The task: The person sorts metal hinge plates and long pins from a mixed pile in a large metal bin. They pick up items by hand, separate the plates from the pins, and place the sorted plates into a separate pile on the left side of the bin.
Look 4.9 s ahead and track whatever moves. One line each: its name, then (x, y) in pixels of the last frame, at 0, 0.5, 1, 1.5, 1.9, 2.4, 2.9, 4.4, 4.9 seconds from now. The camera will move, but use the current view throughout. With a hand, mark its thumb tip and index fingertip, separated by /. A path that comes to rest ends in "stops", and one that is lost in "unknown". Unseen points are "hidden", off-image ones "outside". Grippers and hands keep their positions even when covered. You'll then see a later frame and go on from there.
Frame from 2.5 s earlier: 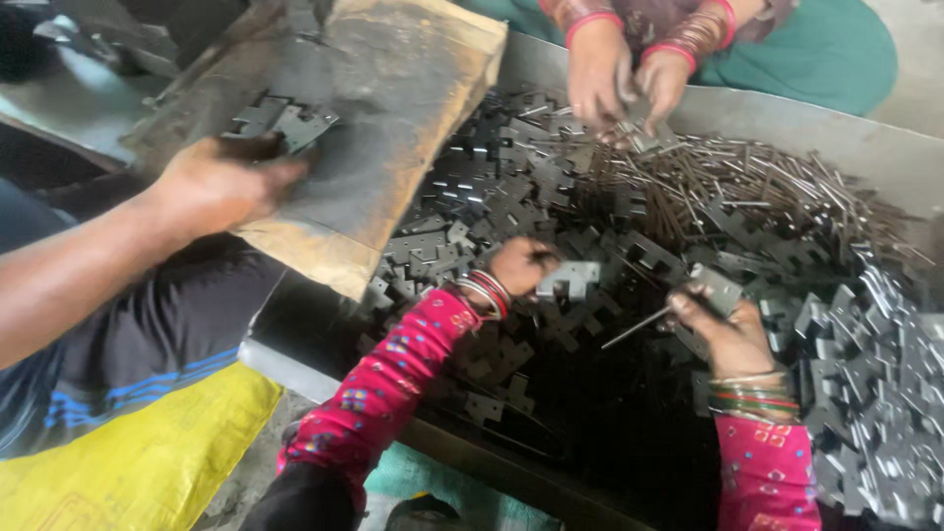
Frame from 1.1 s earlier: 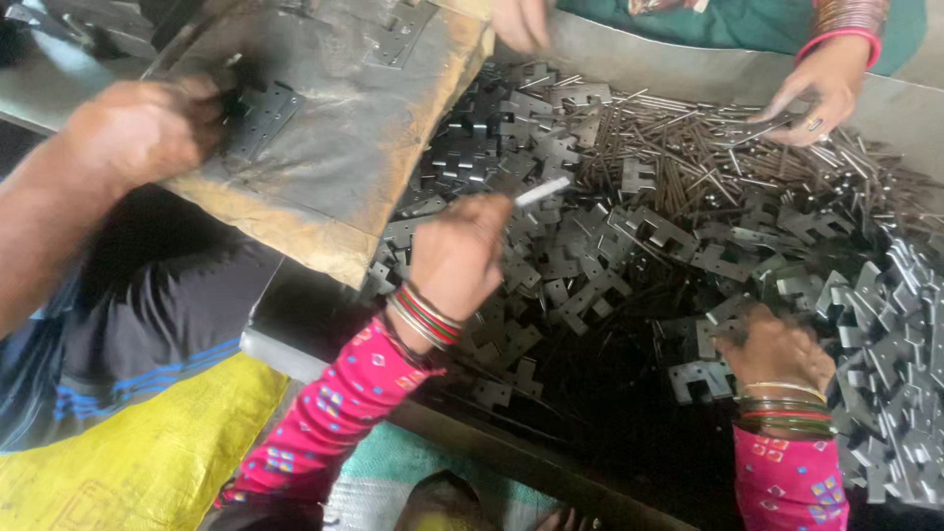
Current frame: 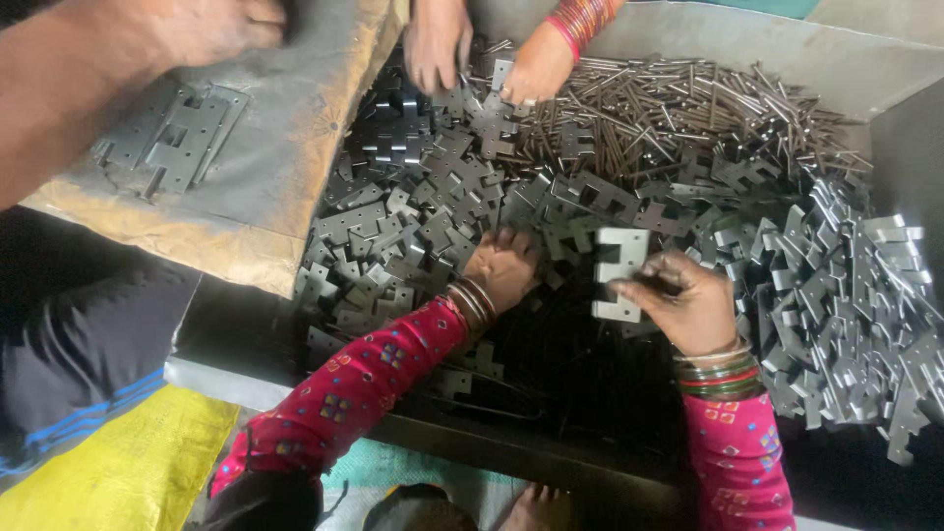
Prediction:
notched steel hinge plate: (619, 273) (618, 270) (617, 267) (616, 264) (711, 240) (647, 230) (768, 235) (628, 306) (846, 284)
notched steel hinge plate: hidden hidden hidden hidden hidden (525, 271) (540, 280) (564, 268) (564, 273)
left hand: (524, 270)/(528, 253) (515, 273)/(526, 251) (518, 265)/(514, 240) (528, 268)/(521, 227) (527, 238)/(522, 217) (542, 246)/(545, 235) (534, 329)/(540, 319) (529, 287)/(529, 267) (535, 288)/(535, 267)
right hand: (625, 287)/(645, 273) (579, 330)/(594, 302) (572, 330)/(576, 330) (648, 261)/(640, 251) (710, 238)/(712, 222) (648, 254)/(651, 244) (789, 242)/(799, 224) (600, 322)/(604, 310) (838, 263)/(830, 262)

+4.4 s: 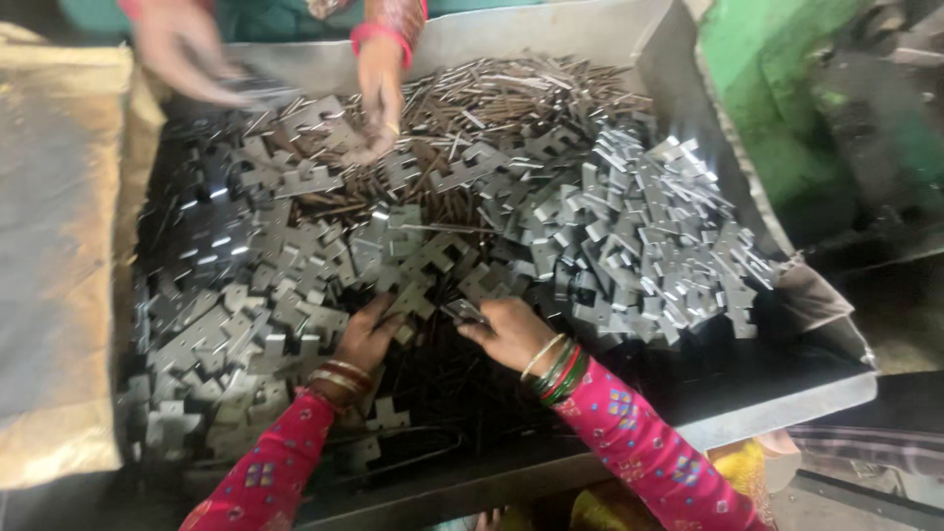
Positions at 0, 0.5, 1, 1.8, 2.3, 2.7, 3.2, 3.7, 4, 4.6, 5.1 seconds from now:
notched steel hinge plate: (465, 311) (620, 220) (438, 380) (416, 340) outside outside outside outside outside hidden hidden
notched steel hinge plate: (411, 292) (413, 297) (402, 303) (411, 341) outside outside outside outside outside hidden hidden
notched steel hinge plate: hidden hidden hidden hidden hidden hidden (444, 218) (506, 260) (473, 280) (410, 311) (362, 352)
notched steel hinge plate: hidden hidden hidden hidden hidden hidden hidden hidden (259, 305) (288, 316) (359, 352)
notched steel hinge plate: hidden hidden hidden hidden hidden hidden (351, 338) (349, 444) stops
left hand: (399, 318)/(394, 298) (405, 316)/(399, 296) (403, 314)/(396, 292) (442, 339)/(422, 297) outside (229, 300)/(221, 293) (362, 325)/(361, 316) (355, 352)/(354, 335) (296, 333)/(304, 302) (279, 279)/(279, 284) (404, 355)/(381, 311)
right hand: (464, 329)/(465, 314) (613, 203)/(609, 204) (467, 374)/(462, 369) (437, 295)/(430, 298) (408, 338)/(389, 317) (390, 357)/(397, 325) (508, 244)/(488, 207) (528, 252)/(518, 252) (495, 246)/(480, 246) (417, 331)/(416, 321) (389, 312)/(374, 317)

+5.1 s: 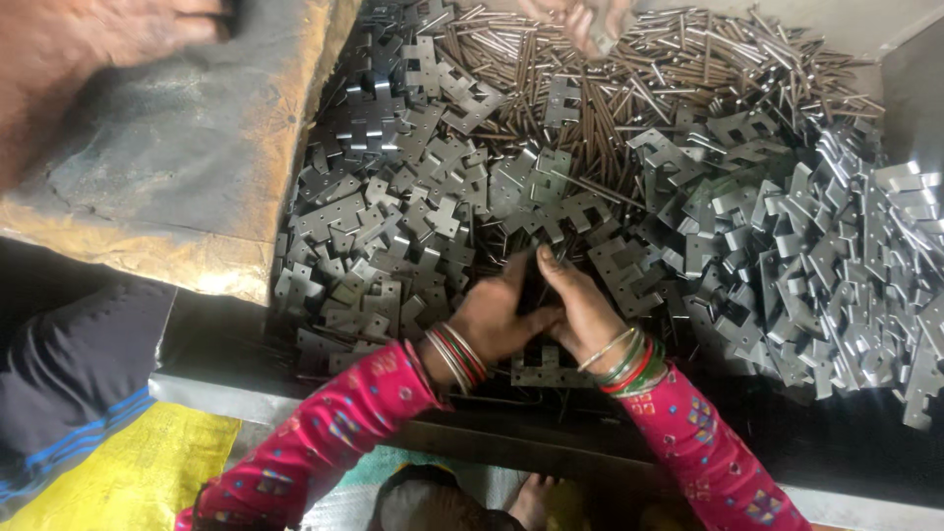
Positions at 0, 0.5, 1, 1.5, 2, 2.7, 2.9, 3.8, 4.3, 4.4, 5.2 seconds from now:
notched steel hinge plate: (535, 285) (220, 104) (147, 127) (147, 127) hidden hidden hidden hidden hidden hidden hidden
notched steel hinge plate: (528, 283) (221, 104) (133, 123) (133, 123) hidden hidden hidden hidden hidden hidden hidden
notched steel hinge plate: (549, 369) (517, 373) (538, 311) (542, 293) (579, 276) (539, 245) (504, 218) (177, 158) stops
notched steel hinge plate: hidden hidden hidden (441, 199) (472, 208) (531, 240) (498, 214) (148, 161) stops
notched steel hinge plate: (572, 215) (572, 215) (572, 215) (572, 215) (572, 215) (572, 215) (578, 218) (600, 224) (692, 193) (620, 212) (719, 201)
notched steel hinge plate: hidden hidden hidden hidden hidden hidden hidden hidden (528, 185) (540, 204) (481, 191)
long metal pin: hidden hidden hidden hidden hidden hidden hidden hidden (603, 202) (608, 203) (640, 214)
left hand: (547, 303)/(536, 253) (214, 147)/(210, 104) (426, 207)/(412, 190) (454, 225)/(435, 188) (457, 191)/(457, 182) (523, 271)/(522, 233) (478, 253)/(481, 213) (476, 234)/(481, 206) (544, 232)/(546, 216) (533, 234)/(533, 208) (475, 161)/(482, 164)
right hand: (545, 257)/(522, 257) (536, 384)/(520, 344) (527, 341)/(532, 298) (523, 312)/(536, 309) (562, 310)/(558, 301) (571, 247)/(554, 242) (561, 239)/(586, 214) (659, 206)/(650, 184) (671, 201)/(658, 182) (609, 228)/(617, 215) (702, 184)/(693, 183)

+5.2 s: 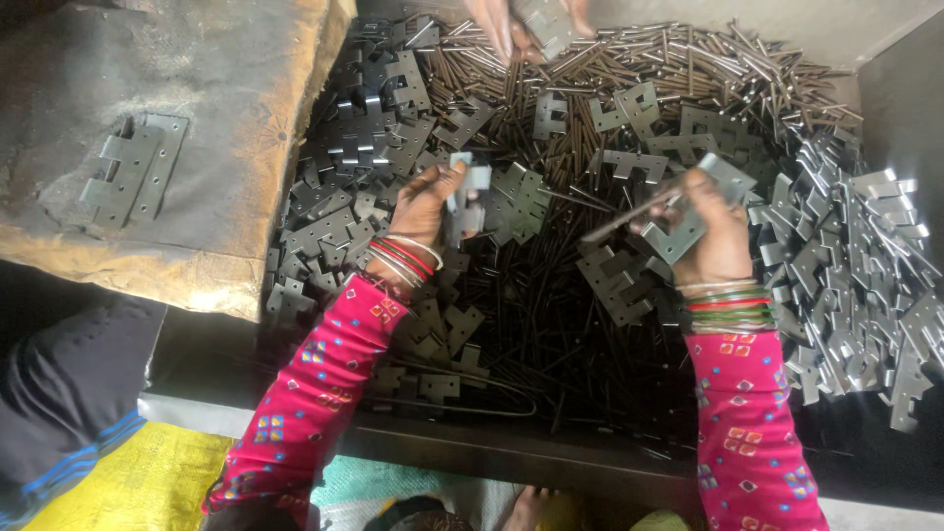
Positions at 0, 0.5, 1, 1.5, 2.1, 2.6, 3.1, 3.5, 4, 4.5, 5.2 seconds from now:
notched steel hinge plate: (699, 207) (543, 241) (276, 101) (185, 141) (185, 141) (185, 141) (185, 141) (185, 141) (185, 141) hidden hidden
notched steel hinge plate: (465, 199) (531, 240) (266, 102) (159, 147) (159, 147) (159, 147) (159, 147) (159, 147) (159, 147) hidden hidden
notched steel hinge plate: (617, 285) (603, 273) (591, 263) (601, 219) (687, 184) (555, 247) (644, 224) (519, 203) (128, 114) hidden hidden
notched steel hinge plate: hidden hidden hidden hidden (518, 191) (517, 204) (521, 204) (513, 205) (122, 117) hidden hidden
notched steel hinge plate: hidden hidden hidden hidden hidden hidden hidden hidden hidden (678, 207) (587, 259)
notched steel hinge plate: hidden hidden hidden hidden hidden hidden hidden hidden hidden (517, 201) (547, 206)
left hand: (458, 169)/(466, 172) (523, 265)/(527, 225) (255, 168)/(244, 102) (408, 188)/(400, 171) (523, 237)/(537, 215) (506, 197)/(500, 187) (535, 195)/(536, 175) (497, 236)/(498, 205) (113, 115)/(93, 101) (504, 222)/(525, 177) (528, 207)/(529, 205)
right hand: (683, 189)/(674, 189) (559, 249)/(570, 231) (582, 282)/(600, 256) (636, 203)/(644, 200) (678, 185)/(666, 177) (576, 264)/(562, 238) (632, 209)/(608, 203) (571, 259)/(595, 252) (592, 265)/(610, 255) (693, 202)/(673, 188) (586, 277)/(594, 264)

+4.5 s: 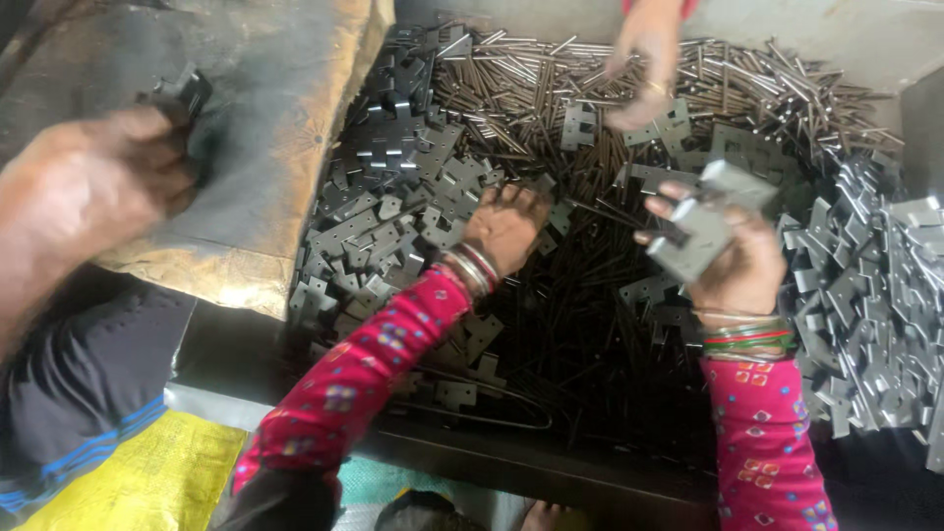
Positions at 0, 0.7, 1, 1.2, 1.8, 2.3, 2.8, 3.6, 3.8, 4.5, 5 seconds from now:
bent metal rod tongs: (472, 398) (472, 398) (472, 398) (472, 398) (472, 398) (472, 398) (472, 398) (472, 398) (472, 398) (491, 242) (490, 247)
notched steel hinge plate: (711, 221) (610, 268) (714, 206) (726, 240) (568, 241) (567, 232) (442, 129) (227, 151) stops
notched steel hinge plate: (543, 207) (572, 213) (525, 172) (498, 172) (557, 246) (558, 236) (432, 133) (203, 152) stops
long metal pin: hidden hidden (640, 263) (704, 257) hidden hidden hidden hidden hidden hidden hidden
left hand: (529, 227)/(552, 183) (554, 213)/(555, 211) (490, 152)/(516, 157) (503, 171)/(510, 160) (537, 252)/(542, 235) (542, 252)/(544, 229) (390, 193)/(385, 147) (399, 329)/(402, 323) (386, 367)/(402, 334) (470, 319)/(431, 266) (503, 302)/(493, 251)
right hand: (728, 218)/(708, 202) (609, 287)/(618, 274) (679, 223)/(683, 218) (758, 200)/(728, 215) (603, 258)/(622, 235) (575, 311)/(593, 278) (581, 307)/(602, 270) (577, 303)/(601, 272) (575, 303)/(599, 272) (519, 342)/(518, 328) (524, 448)/(532, 389)

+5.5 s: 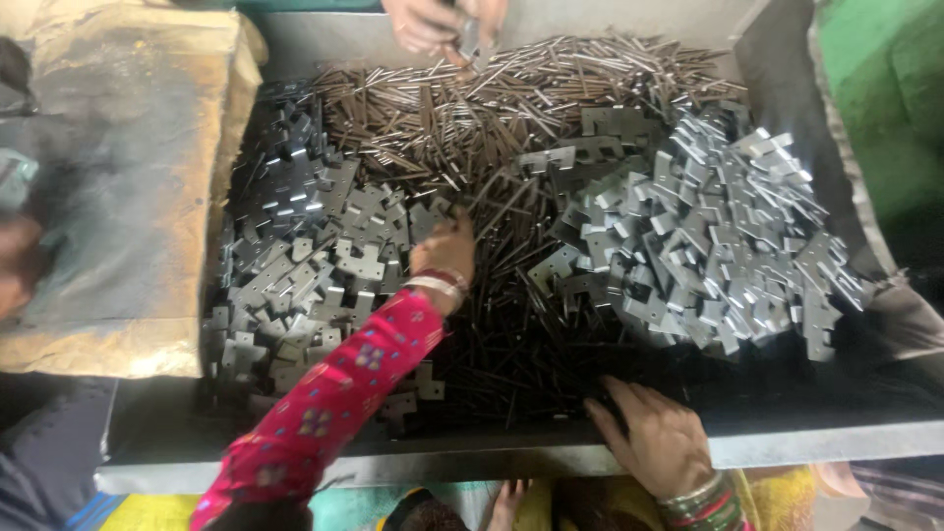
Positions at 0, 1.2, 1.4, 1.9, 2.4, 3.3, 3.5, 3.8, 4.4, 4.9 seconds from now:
bent metal rod tongs: (484, 207) (532, 366) (514, 365) (549, 294) (596, 200) (462, 313) (451, 300) (541, 264) (342, 299) (317, 304)
left hand: (452, 247)/(454, 208) (560, 372)/(593, 339) (543, 365)/(569, 342) (309, 400)/(331, 347) (574, 242)/(558, 209) (414, 354)/(429, 317) (424, 349)/(427, 307) (505, 337)/(513, 332) (205, 383)/(201, 374) (183, 404)/(176, 386)
right hand: (600, 408)/(614, 382) (611, 407)/(613, 400) (572, 394)/(571, 384) (357, 417)/(360, 401) (671, 376)/(704, 353) (545, 396)/(578, 313) (546, 384)/(577, 308) (534, 382)/(544, 348) (380, 350)/(370, 301) (377, 321)/(329, 296)

